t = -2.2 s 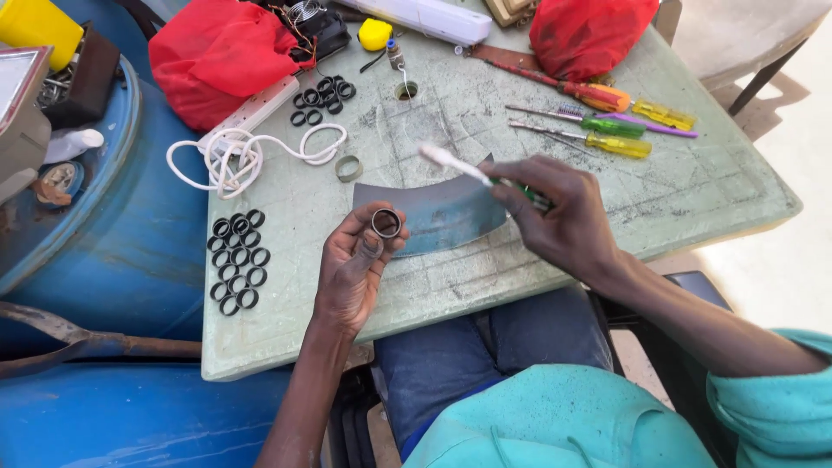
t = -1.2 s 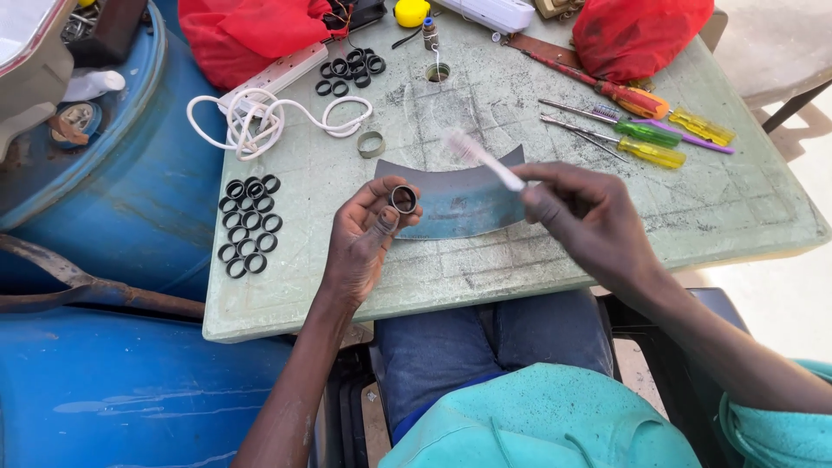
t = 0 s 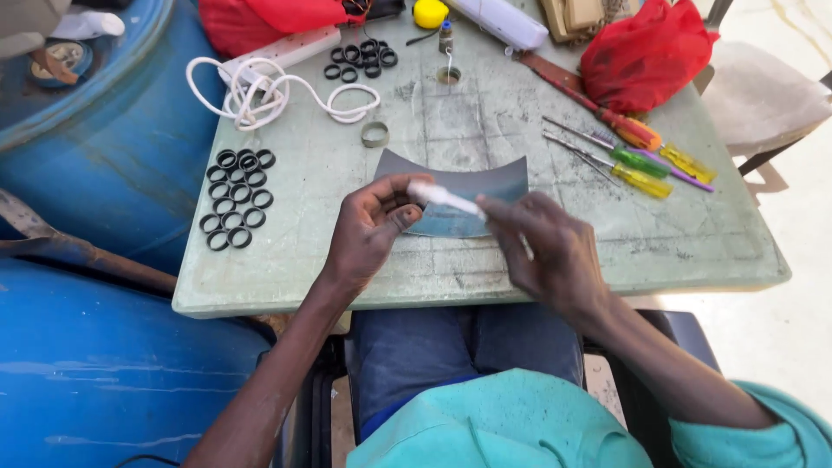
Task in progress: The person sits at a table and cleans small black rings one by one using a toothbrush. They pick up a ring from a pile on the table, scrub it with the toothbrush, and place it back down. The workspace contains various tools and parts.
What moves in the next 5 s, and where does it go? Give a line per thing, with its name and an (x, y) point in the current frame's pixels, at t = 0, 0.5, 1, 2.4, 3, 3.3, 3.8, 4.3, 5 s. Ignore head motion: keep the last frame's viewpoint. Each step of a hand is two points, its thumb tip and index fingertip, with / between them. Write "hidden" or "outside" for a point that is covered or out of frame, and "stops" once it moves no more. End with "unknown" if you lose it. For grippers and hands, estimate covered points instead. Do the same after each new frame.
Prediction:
white and green toothbrush: (473, 209) (488, 200) (487, 208) (463, 242) (479, 223) (479, 213) (496, 202) (469, 220) (548, 215)
small black ring: (416, 203) (421, 196) hidden (409, 193) (418, 204) (427, 210) (413, 189) (416, 189) (194, 178)
left hand: (424, 207)/(428, 181) (417, 202)/(425, 165) (421, 209)/(418, 153) (399, 179)/(408, 176) (412, 191)/(426, 181) (419, 201)/(436, 191) (406, 193)/(415, 174) (398, 191)/(422, 173) (204, 189)/(184, 161)
right hand: (494, 221)/(480, 207) (506, 213)/(491, 194) (507, 216)/(490, 196) (474, 246)/(457, 237) (497, 226)/(480, 215) (514, 218)/(485, 207) (515, 227)/(505, 210) (486, 229)/(473, 216) (560, 230)/(549, 215)

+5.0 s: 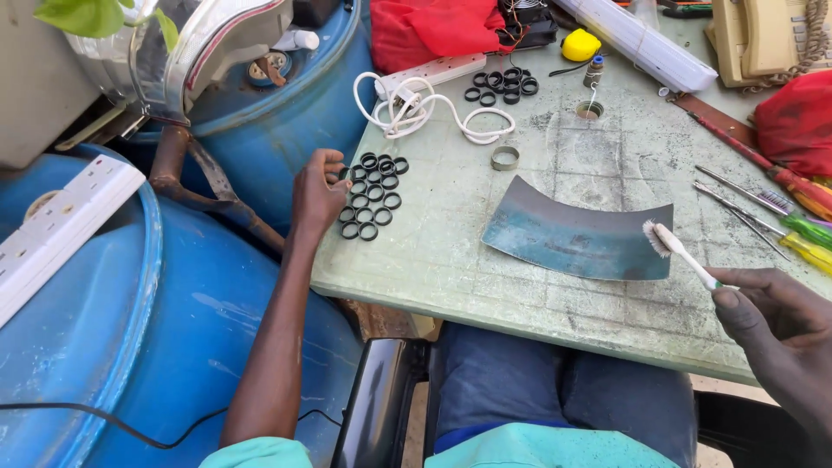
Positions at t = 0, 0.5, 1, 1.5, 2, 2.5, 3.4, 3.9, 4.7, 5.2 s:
white and green toothbrush: (705, 276) (703, 279) (692, 278) (697, 283) (677, 241) (622, 248) (601, 253) (623, 251) (621, 225) (631, 240)
small black ring: (487, 99) (487, 99) (487, 99) (516, 128) (558, 172) (554, 230) (562, 235) (561, 231) (566, 213) (577, 221)
left hand: (349, 184)/(340, 157) (366, 185)/(354, 156) (462, 103)/(467, 94) (470, 102)/(471, 90) (551, 164)/(564, 157) (553, 221)/(565, 219) (558, 230)/(564, 216) (561, 238)/(562, 198) (577, 205)/(572, 176) (572, 211)/(601, 201)
right hand: (719, 295)/(705, 276) (717, 297)/(700, 279) (709, 299)/(692, 284) (712, 299)/(690, 277) (691, 256)/(692, 234) (646, 258)/(623, 246) (613, 269)/(616, 252) (639, 264)/(637, 261) (637, 237)/(633, 234) (652, 247)/(635, 256)

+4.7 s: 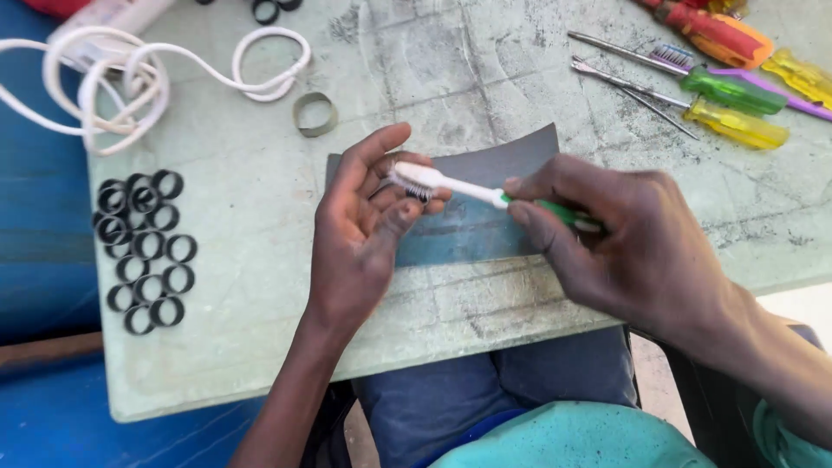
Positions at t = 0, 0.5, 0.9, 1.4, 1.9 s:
white and green toothbrush: (494, 198) (514, 202) (509, 224) (527, 250) (513, 240)
small black ring: (416, 195) (435, 200) (419, 189) (389, 204) (375, 226)
left hand: (419, 196)/(404, 132) (421, 195)/(454, 174) (394, 196)/(416, 199) (392, 200)/(386, 193) (382, 251)/(365, 236)
right hand: (518, 214)/(513, 205) (542, 212)/(525, 221) (532, 218)/(502, 263) (538, 282)/(538, 254) (529, 271)/(526, 246)

